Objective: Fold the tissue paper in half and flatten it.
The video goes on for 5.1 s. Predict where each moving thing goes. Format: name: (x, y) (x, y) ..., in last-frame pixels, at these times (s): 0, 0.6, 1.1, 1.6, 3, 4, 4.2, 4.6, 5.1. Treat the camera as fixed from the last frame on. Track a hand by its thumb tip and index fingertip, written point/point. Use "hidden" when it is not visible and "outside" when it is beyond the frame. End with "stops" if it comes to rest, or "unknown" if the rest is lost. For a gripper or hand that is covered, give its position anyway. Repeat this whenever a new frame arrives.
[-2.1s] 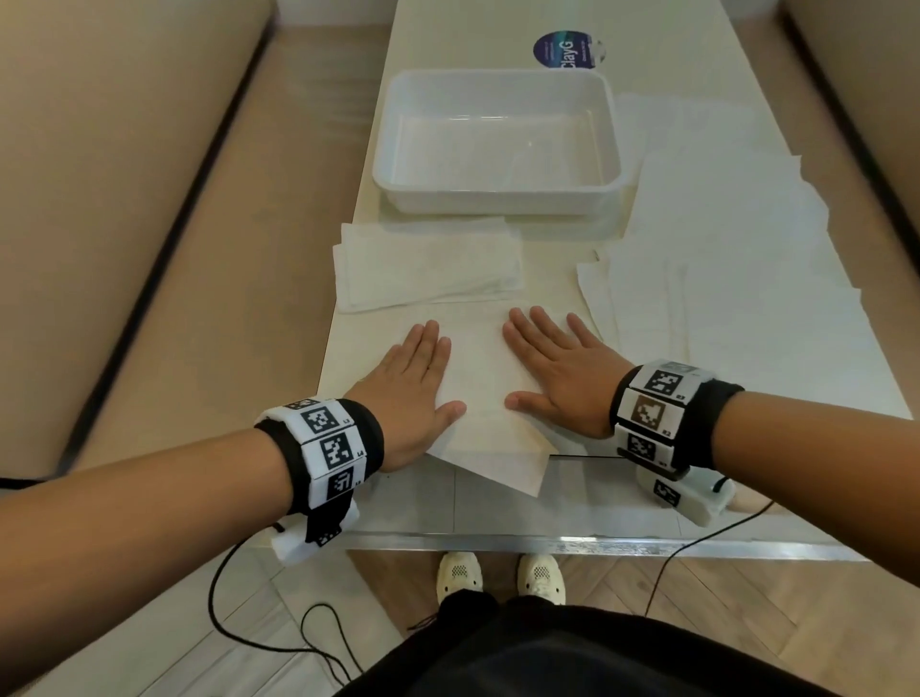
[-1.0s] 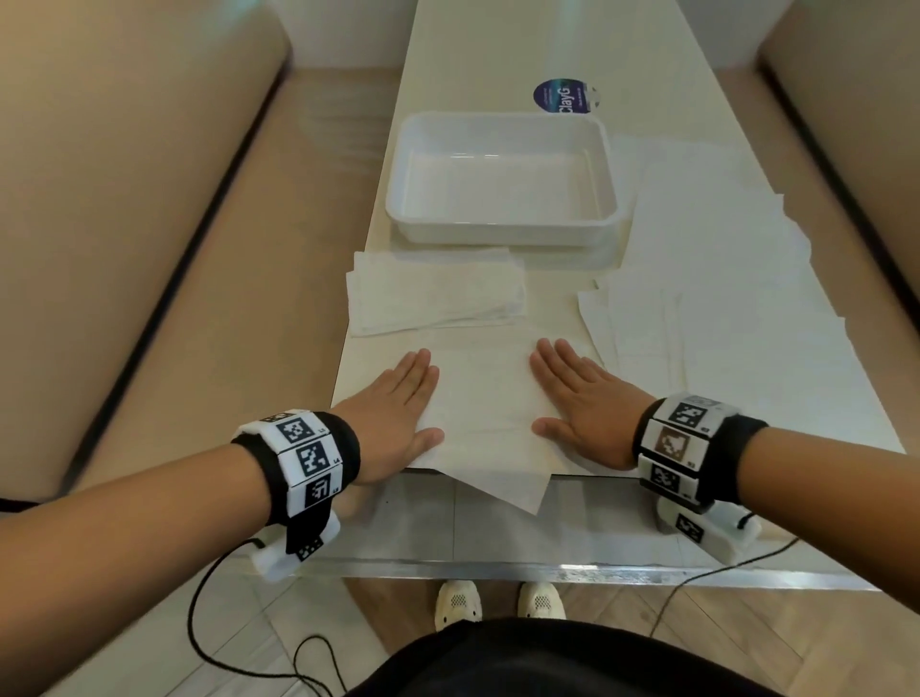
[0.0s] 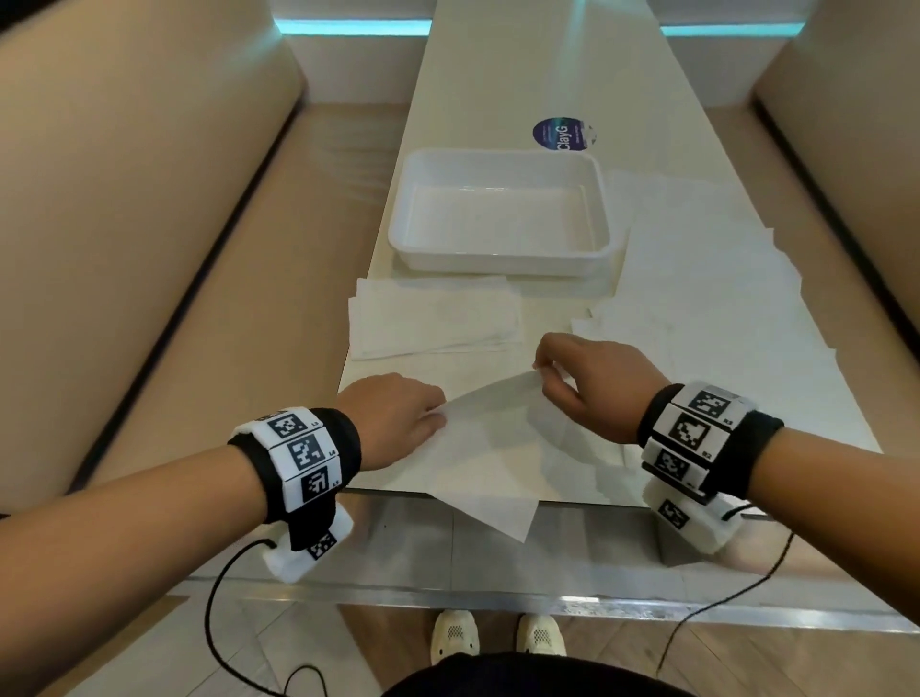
white tissue sheet: (482, 377) (445, 315) (437, 312) (441, 314) (431, 312) stops
white tissue sheet: (482, 457) (482, 457) (482, 457) (475, 412) (496, 438) (456, 393) (462, 395) (473, 399) (474, 422)
left hand: (447, 411)/(433, 413) (383, 308)/(370, 301) (380, 303)/(354, 300) (419, 339)/(416, 317) (438, 452)/(432, 456) (420, 415)/(400, 346) (455, 406)/(452, 358) (435, 434)/(430, 380) (456, 436)/(463, 410)
right hand: (542, 370)/(542, 370) (516, 288)/(529, 263) (502, 298)/(518, 283) (568, 518)/(510, 449) (543, 461)/(543, 448) (492, 403)/(473, 371) (479, 415)/(465, 370) (523, 422)/(515, 370) (510, 433)/(492, 392)

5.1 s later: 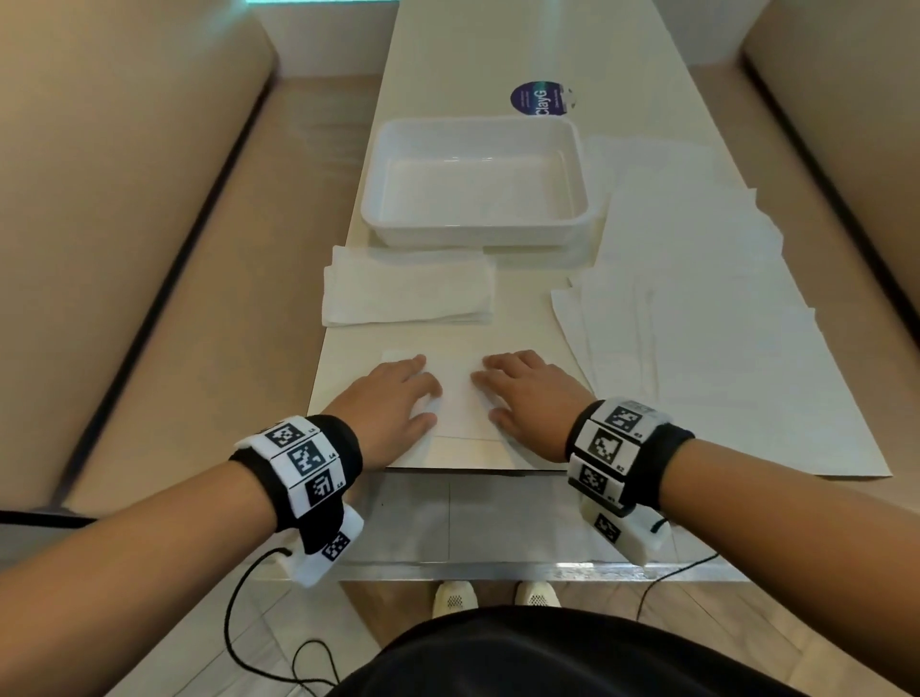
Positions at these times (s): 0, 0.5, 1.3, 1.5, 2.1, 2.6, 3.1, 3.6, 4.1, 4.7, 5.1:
white tissue sheet: hidden (729, 386) (729, 386) (723, 392) (792, 405) (803, 349) (757, 329) (768, 333) (765, 334) (739, 358) (732, 347)
left hand: (436, 411)/(444, 385) (406, 416)/(417, 378) (559, 413)/(557, 375) (659, 426)/(663, 383) (709, 478)/(698, 410) (697, 378)/(677, 356) (682, 349)/(654, 318) (697, 357)/(655, 290) (719, 354)/(723, 346) (621, 345)/(644, 330) (673, 356)/(685, 343)
right hand: (490, 406)/(472, 366) (493, 409)/(479, 365) (696, 447)/(693, 382) (715, 455)/(702, 410) (770, 460)/(755, 456) (807, 311)/(793, 312) (732, 391)/(712, 363) (753, 361)/(732, 369) (741, 365)/(714, 336) (789, 363)/(754, 339) (705, 373)/(677, 352)

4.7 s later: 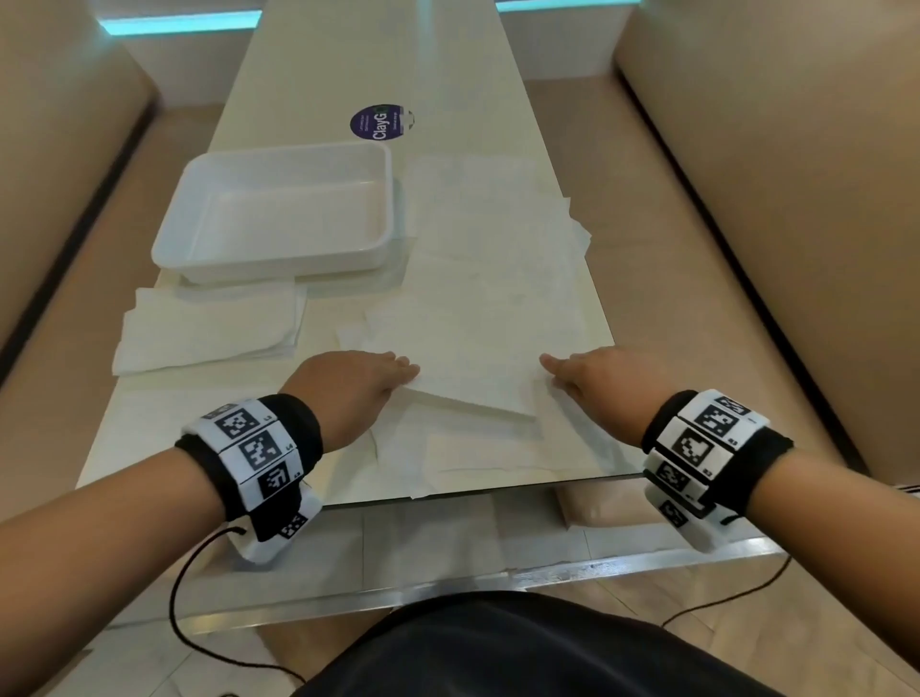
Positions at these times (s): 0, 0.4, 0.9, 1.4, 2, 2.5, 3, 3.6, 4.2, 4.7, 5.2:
white tissue sheet: (474, 377) (451, 368) (442, 364) (457, 385) (328, 394) (256, 402) (271, 403) (264, 402) (230, 387) stops
white tissue sheet: hidden hidden hidden hidden (486, 386) (460, 357) (448, 367) (437, 353) (413, 353) (430, 376) (472, 357)
left hand: (389, 370)/(424, 351) (428, 378)/(453, 362) (387, 350)/(392, 350) (389, 361)/(391, 348) (258, 369)/(265, 358) (188, 390)/(168, 399) (200, 385)/(178, 361) (185, 392)/(166, 359) (367, 413)/(364, 343) (387, 363)/(379, 364) (404, 378)/(401, 327)
right hand: (555, 371)/(535, 350) (465, 391)/(449, 371) (500, 349)/(493, 355) (493, 362)/(504, 355) (459, 457)/(456, 394) (465, 454)/(464, 434) (451, 419)/(449, 416) (452, 401)/(430, 390) (432, 391)/(414, 377) (467, 361)/(473, 367) (494, 317)/(502, 327)

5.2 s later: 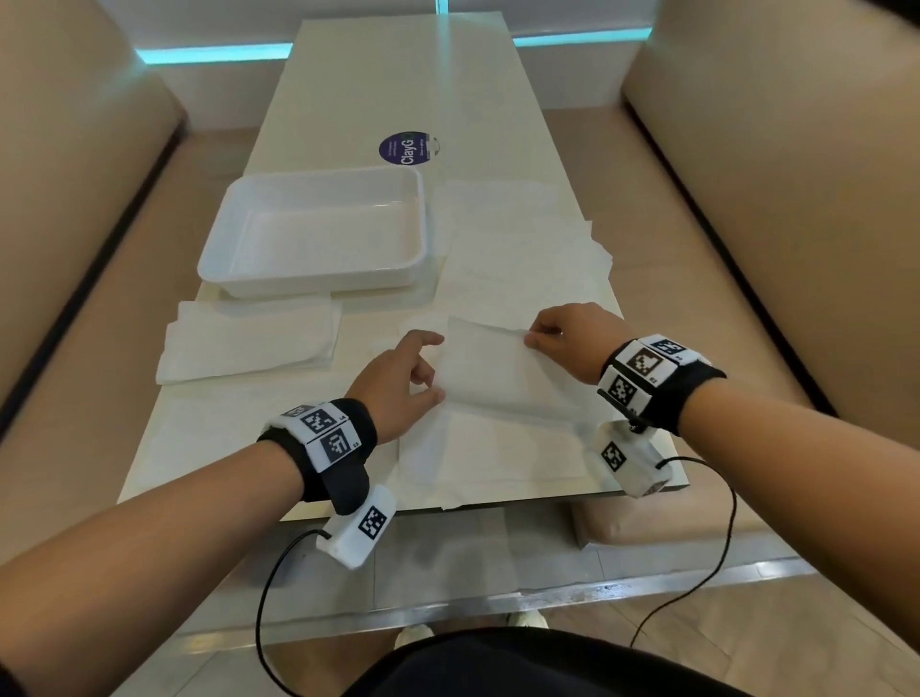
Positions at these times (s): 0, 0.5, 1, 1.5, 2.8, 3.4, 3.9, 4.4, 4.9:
white tissue sheet: (506, 371) (492, 382) (507, 365) (509, 374) (503, 417) (498, 411) (507, 407) (510, 402) (480, 386)
left hand: (442, 390)/(439, 341) (461, 372)/(472, 362) (476, 373)/(467, 317) (466, 368)/(463, 351) (436, 380)/(428, 376) (457, 366)/(454, 370) (438, 359)/(434, 362) (447, 370)/(432, 353) (424, 356)/(421, 362)
right hand: (528, 333)/(535, 342) (500, 412)/(494, 368) (525, 354)/(511, 363) (522, 374)/(528, 359) (546, 363)/(566, 377) (469, 384)/(457, 363) (554, 366)/(559, 364) (569, 348)/(570, 357) (552, 342)/(545, 358)

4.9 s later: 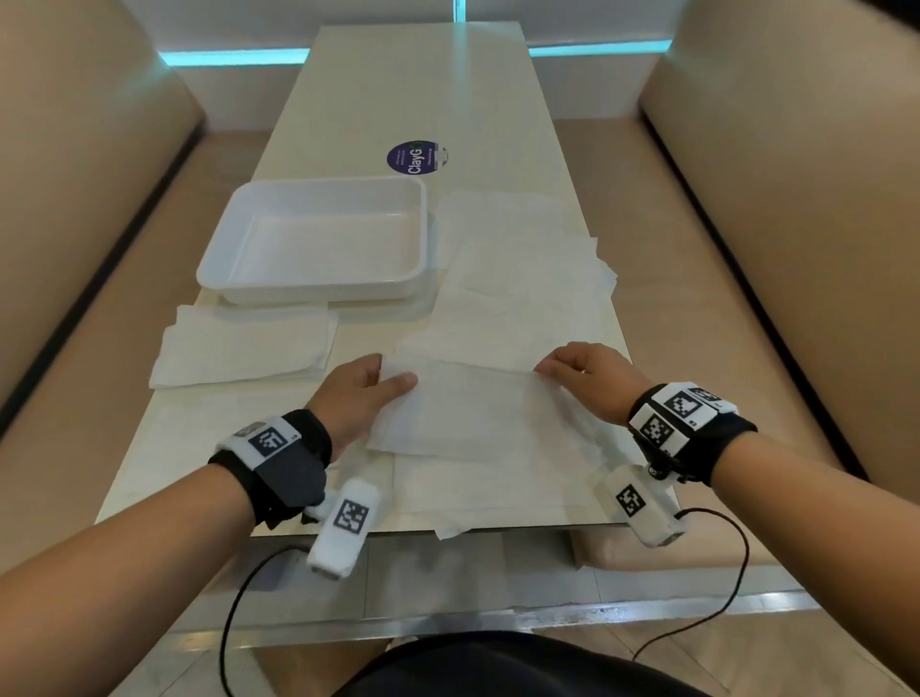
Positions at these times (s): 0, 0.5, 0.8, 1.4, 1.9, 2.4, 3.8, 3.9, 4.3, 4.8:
white tissue sheet: (463, 412) (333, 400) (298, 417) (239, 433) (267, 434) (284, 439) stops
white tissue sheet: hidden (508, 371) (486, 374) (475, 377) (450, 418) (459, 393) (515, 448) stops
left hand: (413, 374)/(410, 379) (282, 353)/(285, 354) (251, 376)/(248, 380) (201, 399)/(183, 405) (236, 411)/(223, 393) (352, 391)/(340, 344) (442, 398)/(434, 410) (439, 411)/(429, 423) (444, 416)/(431, 425) (443, 421)/(431, 425)
right hand: (546, 365)/(538, 380) (503, 424)/(494, 381) (506, 414)/(491, 398) (505, 408)/(492, 403) (505, 389)/(492, 388) (508, 360)/(493, 360) (542, 417)/(553, 406) (551, 420)/(564, 403) (466, 454)/(453, 404) (555, 468)/(557, 408)

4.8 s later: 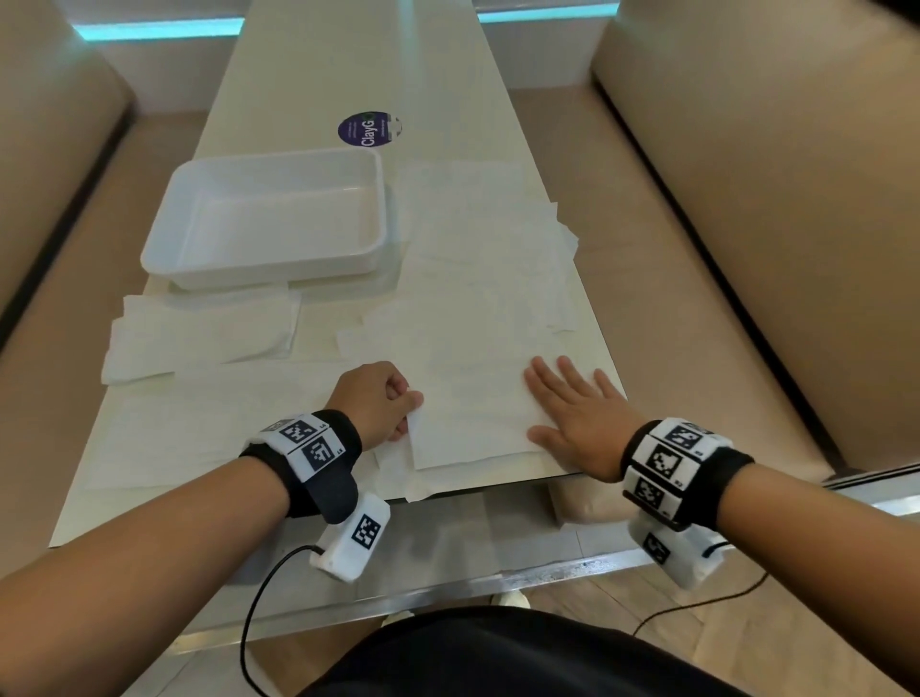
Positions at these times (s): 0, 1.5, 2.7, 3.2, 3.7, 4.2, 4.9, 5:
white tissue sheet: (489, 417) (328, 378) (260, 400) (261, 401) (245, 406) stops
white tissue sheet: hidden (461, 367) (435, 397) (423, 392) (453, 386) (454, 396) (450, 411) (454, 412)
left hand: (417, 391)/(405, 396) (249, 323)/(256, 322) (193, 388)/(180, 368) (232, 380)/(210, 348) (408, 411)/(393, 345) (429, 414)/(429, 370) (433, 409)/(438, 364) (432, 411)/(435, 364)
right hand: (530, 426)/(528, 369) (466, 393)/(451, 336) (451, 431)/(441, 419) (458, 386)/(457, 392) (465, 349)/(454, 338) (461, 375)/(446, 347) (466, 414)/(456, 367) (478, 417)/(464, 371)

